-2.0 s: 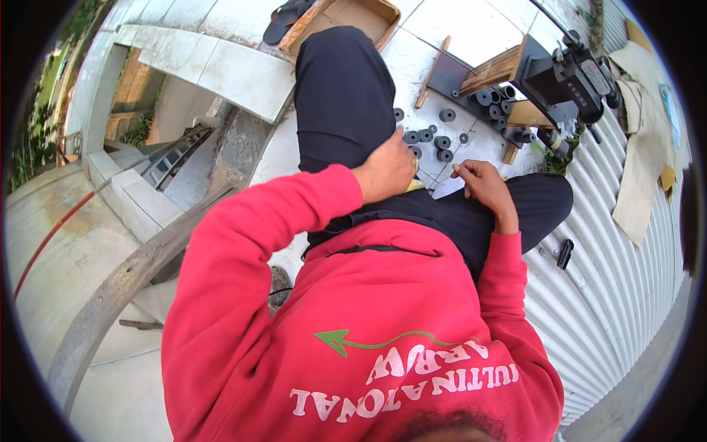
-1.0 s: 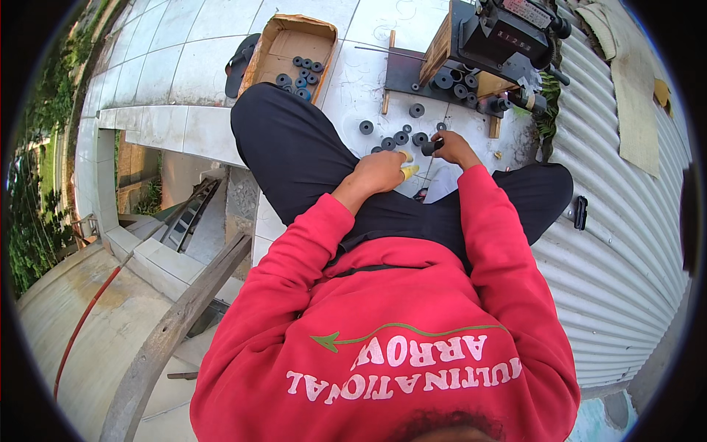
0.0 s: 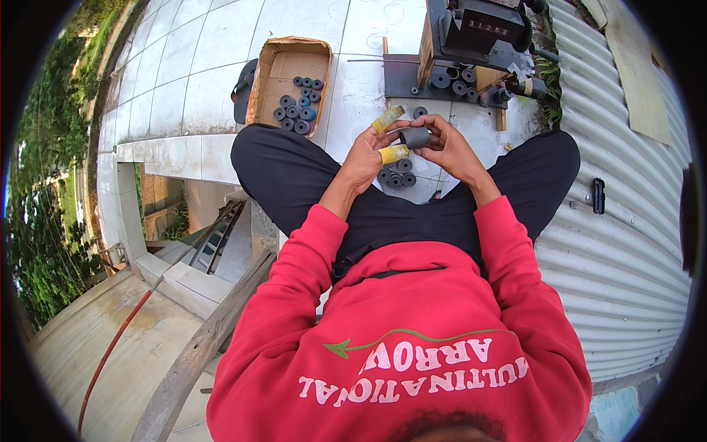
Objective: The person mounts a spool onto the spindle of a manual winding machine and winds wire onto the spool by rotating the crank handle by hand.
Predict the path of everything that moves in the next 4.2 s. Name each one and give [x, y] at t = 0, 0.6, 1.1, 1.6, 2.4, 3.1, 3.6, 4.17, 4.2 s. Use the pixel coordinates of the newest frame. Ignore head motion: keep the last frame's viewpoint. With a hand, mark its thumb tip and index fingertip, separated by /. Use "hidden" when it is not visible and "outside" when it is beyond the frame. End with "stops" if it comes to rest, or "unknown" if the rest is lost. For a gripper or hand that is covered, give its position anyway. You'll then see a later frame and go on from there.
dark grey spool: [415, 137] [448, 149] stops
dark grey spool: [408, 179] [408, 179] [407, 178] [398, 162] [390, 125] outside outside outside outside
left hand: [406, 151]/[402, 116] [367, 138]/[368, 117] [367, 142]/[369, 124] [369, 136]/[382, 130] [379, 130]/[377, 112] [290, 9]/outside outside [395, 9]/outside [394, 13]/outside
right hand: [416, 154]/[414, 126] [451, 154]/[456, 137] [410, 187]/[419, 173] [412, 177]/[399, 153] [401, 150]/[402, 107] [386, 158]/[382, 136] [391, 155]/[387, 137] stops

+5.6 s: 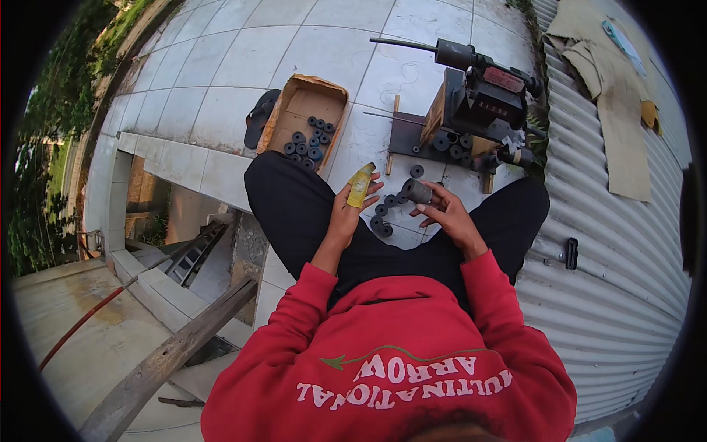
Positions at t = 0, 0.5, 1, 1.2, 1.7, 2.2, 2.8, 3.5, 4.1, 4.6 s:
dark grey spool: [416, 191] [422, 202] [423, 202] [422, 202] [374, 138] [380, 47] [426, 50] hidden hidden hidden
dark grey spool: [383, 230] [383, 230] [383, 230] [383, 230] [383, 230] [383, 230] [383, 230] [383, 230] [391, 215] [401, 210]
left hand: [363, 183]/[372, 172] [405, 210]/[407, 189] [410, 215]/[409, 186] [407, 217]/[406, 186] [362, 152]/[357, 128] [359, 57]/[359, 39] [395, 60]/[393, 46] [299, 191]/[298, 177] [313, 193]/[308, 176] [390, 225]/[389, 194]
right hand: [420, 206]/[417, 184] [420, 216]/[417, 190] [428, 214]/[425, 187] [428, 213]/[424, 189] [410, 212]/[422, 167] [404, 217]/[401, 193] [400, 222]/[398, 201] [399, 241]/[402, 233] [400, 226]/[389, 208] [407, 233]/[409, 191]

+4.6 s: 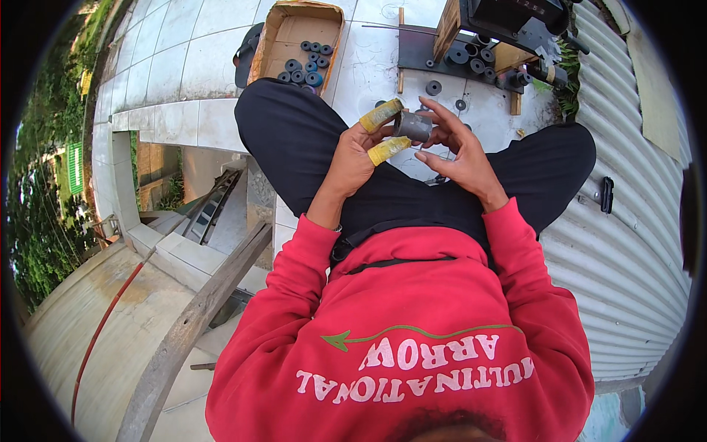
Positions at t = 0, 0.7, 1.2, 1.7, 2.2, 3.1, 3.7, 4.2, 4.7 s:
dark grey spool: [413, 126] outside outside outside outside outside outside outside outside
small black round nut: [430, 63] [430, 63] [430, 63] [430, 63] [430, 63] [428, 72] [427, 79] hidden hidden
left hand: [402, 146]/[396, 108] [292, 9]/outside outside outside [327, 72]/[324, 61] [343, 56]/[340, 49] [343, 30]/[336, 20] outside outside
right hand: [424, 153]/[421, 102] [399, 149]/[394, 104] [397, 148]/[388, 112] [409, 142]/[406, 126] [499, 111]/[501, 114] [431, 72]/[433, 59] [427, 90]/[426, 79] outside outside

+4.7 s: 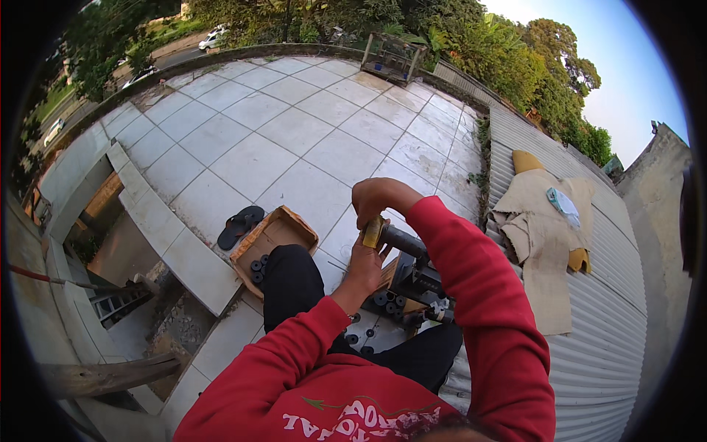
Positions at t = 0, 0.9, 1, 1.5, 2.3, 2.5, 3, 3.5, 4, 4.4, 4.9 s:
left hand: [375, 227]/[377, 217] [360, 223]/[366, 216] [360, 222]/[366, 216] [357, 221]/[363, 215] [358, 221]/[365, 215] [359, 222]/[367, 216] [357, 224]/[367, 218] [354, 221]/[367, 217] [356, 223]/[370, 219] [356, 222]/[366, 218] [364, 224]/[370, 219]
right hand: [362, 226]/[372, 218] [352, 223]/[352, 211] [352, 224]/[351, 211] [350, 218]/[349, 210] [344, 216]/[344, 208] [341, 216]/[343, 210] [338, 218]/[343, 213] [334, 216]/[338, 209] [343, 217]/[347, 210] [341, 214]/[344, 208] [343, 211]/[346, 206]

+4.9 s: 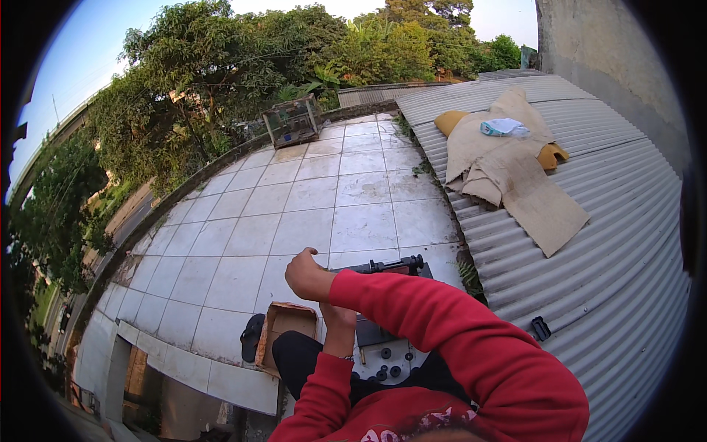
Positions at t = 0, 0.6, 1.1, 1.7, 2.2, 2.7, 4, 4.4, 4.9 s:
blue-grey spool: hidden hidden hidden hidden hidden hidden [290, 358] [289, 354] [294, 329]
left hand: [322, 283]/[328, 275] [322, 289]/[329, 279] [324, 282]/[329, 274] [326, 293]/[328, 283] [354, 376]/[354, 364] [333, 374]/[327, 363] [287, 356]/[285, 351] [284, 351]/[284, 348] [288, 338]/[285, 327]
right hand: [302, 283]/[303, 278] [305, 288]/[305, 284] [307, 292]/[306, 288] [313, 315]/[310, 307] [372, 404]/[351, 411] [408, 374]/[391, 375] [457, 362]/[452, 359] stops

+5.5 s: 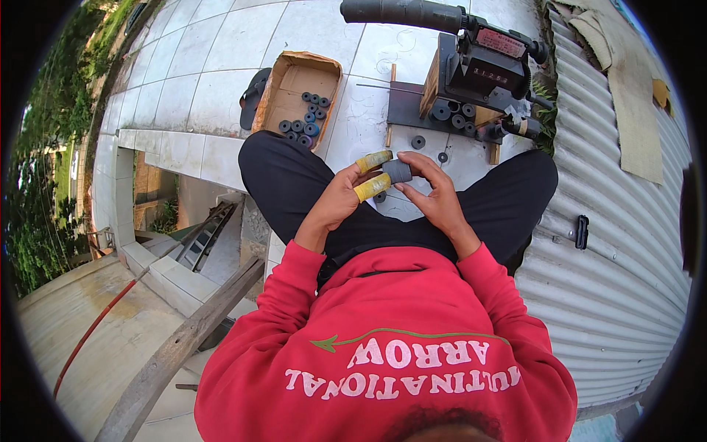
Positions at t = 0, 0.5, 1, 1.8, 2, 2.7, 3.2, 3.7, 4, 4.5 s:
blue-grey spool: [397, 170] [410, 174] [414, 167] [420, 164] [416, 172] [415, 169] [417, 168] [416, 172] [417, 178] [410, 170]
left hand: [383, 186]/[383, 158] [400, 192]/[396, 156] [405, 188]/[401, 153] [412, 192]/[409, 153] [411, 188]/[410, 152] [409, 184]/[406, 151] [410, 185]/[406, 149] [411, 191]/[405, 156] [412, 196]/[408, 159] [409, 185]/[402, 155]
right hand: [399, 189]/[404, 151] [417, 165]/[407, 173] [430, 158]/[415, 172] [434, 153]/[424, 171] [430, 154]/[417, 177] [428, 155]/[413, 169] [432, 153]/[418, 173] [431, 158]/[414, 171] [428, 158]/[411, 174] [426, 168]/[417, 162]

